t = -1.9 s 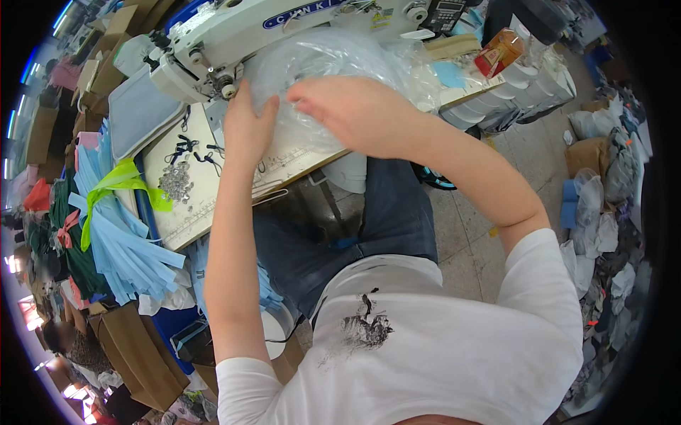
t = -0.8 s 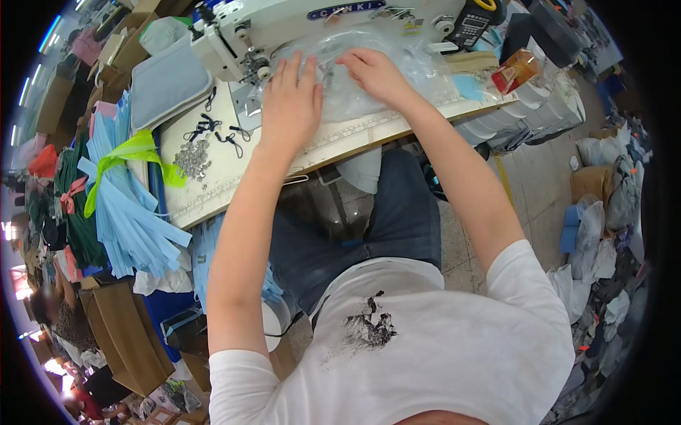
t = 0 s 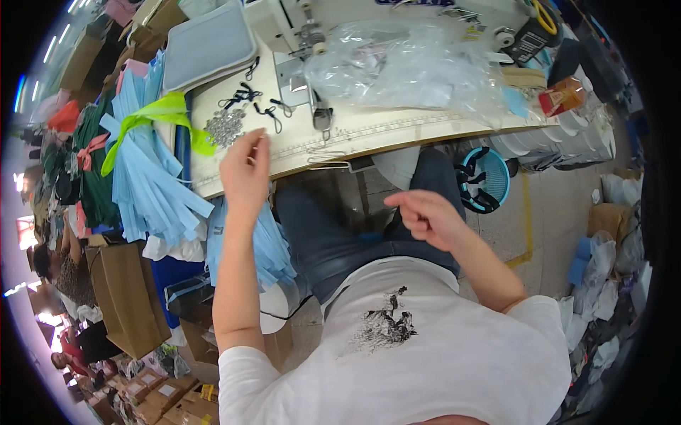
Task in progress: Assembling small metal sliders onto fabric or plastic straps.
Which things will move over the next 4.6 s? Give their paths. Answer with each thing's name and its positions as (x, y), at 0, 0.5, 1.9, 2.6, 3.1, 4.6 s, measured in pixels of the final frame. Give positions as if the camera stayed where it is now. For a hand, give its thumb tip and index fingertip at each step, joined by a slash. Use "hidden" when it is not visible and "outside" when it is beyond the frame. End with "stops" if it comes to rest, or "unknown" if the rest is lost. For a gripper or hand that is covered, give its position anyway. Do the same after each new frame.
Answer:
handful of metal sliders: hidden hidden (409, 239) (402, 221) (406, 222) (408, 207)
small metal slider: hidden hidden (388, 213) (376, 223) (374, 223) (370, 224)
left hand: (271, 142)/(266, 129) (260, 118)/(265, 107) (357, 227)/(360, 223) (368, 232)/(369, 235) (373, 233)/(371, 233) (375, 227)/(370, 219)
right hand: (409, 193)/(394, 204) (390, 224)/(377, 229) (396, 213)/(383, 210) (387, 225)/(376, 216) (383, 230)/(375, 220) (393, 213)/(392, 205)

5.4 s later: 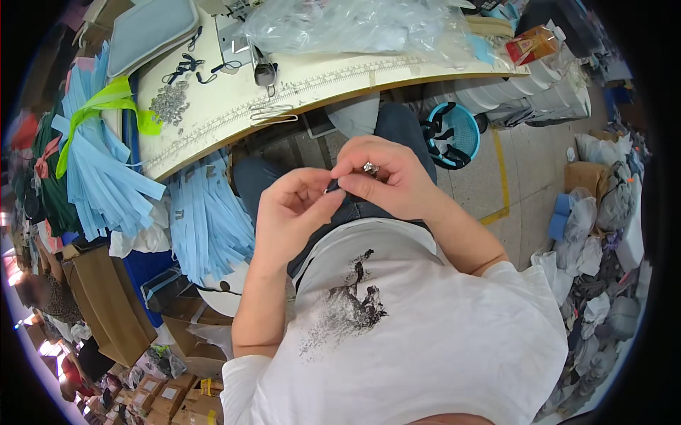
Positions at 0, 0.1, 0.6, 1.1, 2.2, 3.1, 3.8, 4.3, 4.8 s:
navy zipper pull cord: (332, 186) (333, 177) (332, 167) (334, 169) (335, 164) (309, 9) hidden hidden hidden
navy zipper pull cord: (205, 79) (205, 79) (205, 79) (205, 79) (205, 79) (209, 80) (312, 177) (327, 181) (331, 179)
small metal slider: (327, 190) (331, 179) (328, 171) (330, 173) (324, 183) (310, 18) hidden hidden hidden
small metal slider: hidden hidden hidden hidden hidden hidden (356, 162) (341, 168) (336, 171)
left hand: (333, 191)/(327, 179) (330, 189)/(329, 177) (327, 182)/(325, 171) (325, 181)/(324, 167) (328, 191)/(321, 178) (206, 84)/(206, 73) (304, 182)/(313, 167) (316, 186)/(328, 186) (325, 186)/(324, 181)
right hand: (344, 185)/(340, 177) (344, 177)/(340, 166) (342, 174)/(337, 162) (341, 169)/(335, 158) (349, 138)/(343, 148) (364, 139)/(350, 150) (369, 155)/(351, 155) (353, 164)/(343, 164) (347, 169)/(339, 169)

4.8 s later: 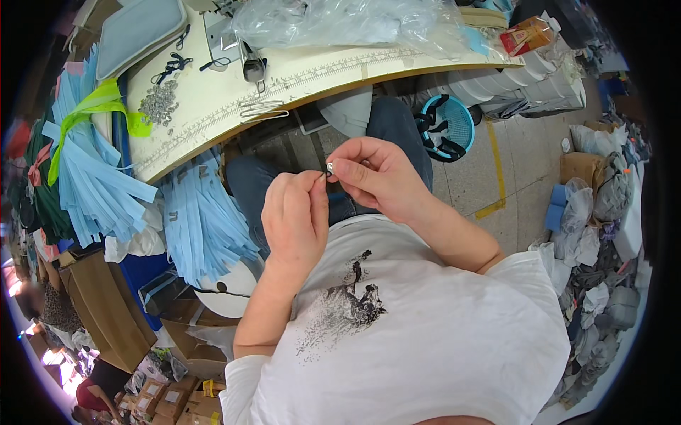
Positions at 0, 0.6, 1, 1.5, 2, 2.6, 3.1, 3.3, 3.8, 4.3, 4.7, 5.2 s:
navy zipper pull cord: (325, 175) (325, 172) (322, 168) (320, 172) (320, 173) (323, 178) (313, 188) (321, 189) (327, 180) (321, 181) (317, 182) (324, 167)
handful of metal sliders: hidden hidden (358, 162) (356, 165) (358, 165) (361, 165) (360, 166) (360, 166) (359, 167) (360, 162) (359, 163) (367, 123)
small metal slider: (330, 167) (328, 167) (322, 165) (321, 169) (322, 167) (323, 177) (312, 187) (316, 193) (321, 182) (319, 180) (312, 181) (312, 189)
left hand: (319, 182)/(318, 178) (319, 181)/(318, 176) (319, 176)/(318, 172) (309, 173)/(312, 176) (320, 175)/(315, 160) (317, 183)/(317, 169) (319, 199)/(301, 190) (317, 203)/(314, 191) (317, 193)/(315, 174) (316, 189)/(314, 179) (316, 186)/(308, 169) (319, 200)/(312, 182)
right hand: (341, 164)/(332, 164) (338, 167)/(331, 169) (332, 167)/(323, 161) (329, 171)/(319, 165) (336, 161)/(321, 163) (334, 174)/(329, 173) (338, 164)/(333, 167) (339, 163)/(333, 167) (336, 173)/(335, 174) (330, 182)/(332, 174) (328, 179)/(330, 177) (339, 145)/(337, 154)

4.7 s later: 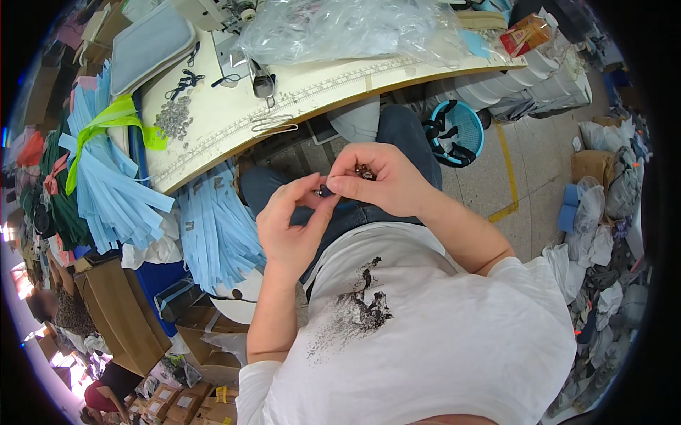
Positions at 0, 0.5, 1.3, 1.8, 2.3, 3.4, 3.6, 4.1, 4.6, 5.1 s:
navy zipper pull cord: (325, 191) (331, 177) (303, 15) hidden hidden hidden hidden hidden hidden hidden
navy zipper pull cord: (225, 80) (225, 80) (225, 80) (224, 83) (314, 174) (332, 181) stops
handful of metal sliders: (364, 172) (370, 135) (378, 75) (382, 130) (383, 186) (364, 167) (364, 170) (370, 170) stops
small metal slider: (320, 191) (320, 198) (303, 27) hidden hidden hidden hidden hidden hidden hidden
small metal slider: hidden hidden hidden hidden (347, 163) (339, 172) stops
left hand: (325, 195)/(317, 179) (328, 208)/(320, 192) (222, 114)/(220, 104) (218, 84)/(216, 81) (301, 178)/(310, 169) (329, 185)/(325, 182) stops
right hand: (336, 189)/(337, 187) (344, 156)/(343, 165) (362, 45)/(354, 44) (375, 141)/(358, 151) (360, 159)/(343, 155) (349, 181)/(345, 167) (346, 185)/(343, 170) stops

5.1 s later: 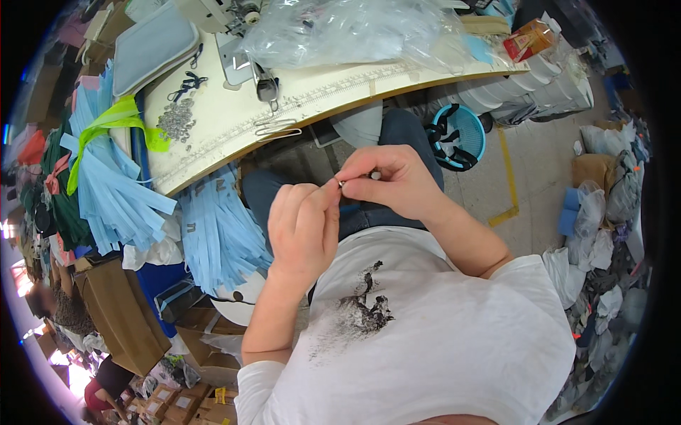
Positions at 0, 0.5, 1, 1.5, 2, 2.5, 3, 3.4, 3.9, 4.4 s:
navy zipper pull cord: (339, 186) (341, 190) (332, 192) (334, 206) (334, 207) (340, 201) (340, 199) (331, 194) (333, 186) (327, 182)
handful of metal sliders: (375, 174) (369, 173) (371, 183) (374, 194) (364, 183) (358, 180) (371, 177) (364, 173) hidden hidden
small metal slider: (342, 183) (342, 186) (332, 189) hidden hidden hidden (338, 201) (328, 198) (322, 195) (315, 202)
left hand: (332, 195)/(333, 186) (337, 194)/(336, 174) (334, 196)/(326, 188) (346, 215)/(336, 209) (341, 210)/(328, 204) (344, 208)/(336, 202) (334, 202)/(334, 192) (335, 200)/(326, 187) (328, 203)/(323, 186) (312, 212)/(312, 197)
right hand: (349, 191)/(344, 180) (352, 180)/(345, 176) (351, 166)/(347, 166) (353, 213)/(350, 208) (342, 199)/(335, 194) (341, 194)/(334, 189) (345, 193)/(343, 185) (341, 189)/(340, 185) (346, 170)/(341, 175) (343, 158)/(339, 167)

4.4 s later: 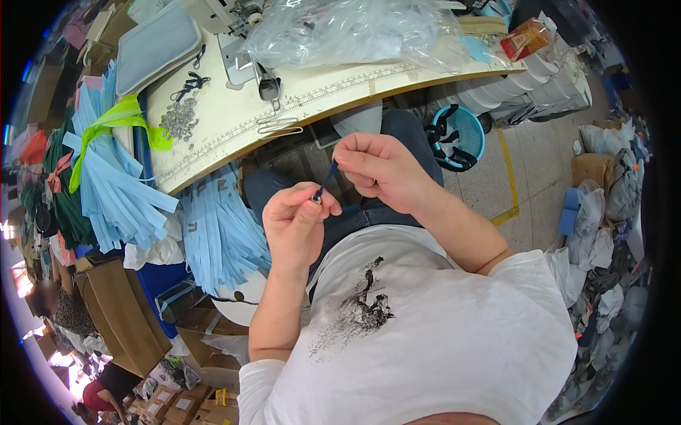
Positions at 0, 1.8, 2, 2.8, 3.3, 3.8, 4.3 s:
navy zipper pull cord: (328, 177) (310, 21) stops
navy zipper pull cord: hidden (177, 56) (229, 85) (335, 178) (334, 181) (332, 178) (329, 177)
handful of metal sliders: hidden (396, 174) (394, 167) (378, 182) (370, 164) stops
small metal slider: hidden (363, 151) (363, 144) (348, 161) (339, 173) (335, 173) (332, 172)
left hand: (313, 207)/(313, 192) (177, 54)/(180, 51) (220, 93)/(227, 79) (324, 180)/(327, 175) (327, 182)/(326, 181) (324, 180)/(324, 180) (322, 177)/(323, 177)
right hand: (344, 155)/(340, 163) (375, 138)/(360, 146) (371, 138)/(362, 143) (358, 157)/(342, 155) (350, 170)/(336, 168) (344, 177)/(333, 167) (339, 180)/(333, 169)

